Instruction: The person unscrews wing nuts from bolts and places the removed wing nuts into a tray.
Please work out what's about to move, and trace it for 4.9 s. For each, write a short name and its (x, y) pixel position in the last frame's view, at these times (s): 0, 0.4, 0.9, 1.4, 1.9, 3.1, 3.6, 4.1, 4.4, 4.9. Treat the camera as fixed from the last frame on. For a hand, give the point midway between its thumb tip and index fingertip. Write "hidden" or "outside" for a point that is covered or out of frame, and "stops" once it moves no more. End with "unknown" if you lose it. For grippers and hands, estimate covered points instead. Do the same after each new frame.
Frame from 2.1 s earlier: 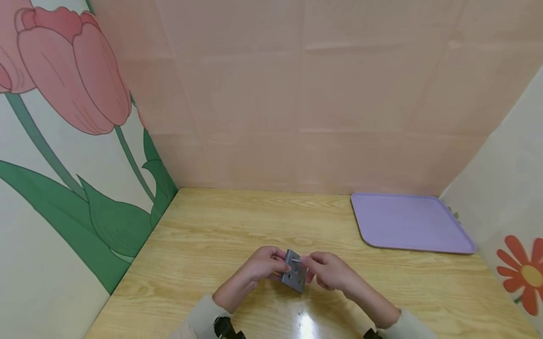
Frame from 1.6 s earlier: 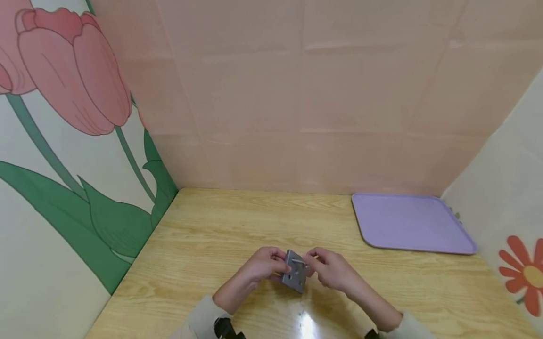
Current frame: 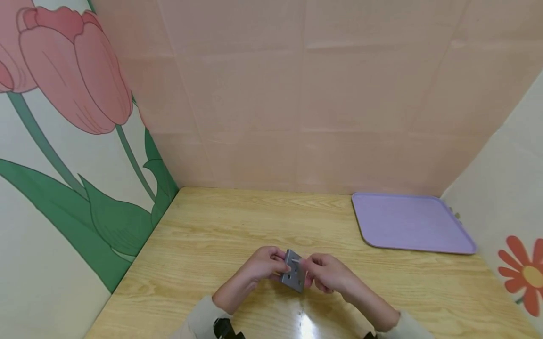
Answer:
silver wing nut: (308, 262) (309, 262) (309, 267) (307, 266) (308, 262) (308, 260) (308, 260) (320, 253) (325, 253) hidden
left hand: (300, 267) (299, 266) (300, 266) (299, 266) (299, 265) (300, 266) (299, 265) (296, 266) (298, 271) (299, 278)
right hand: (312, 268) (311, 264) (314, 263) (312, 266) (311, 266) (313, 264) (313, 263) (323, 258) (329, 256) (336, 251)

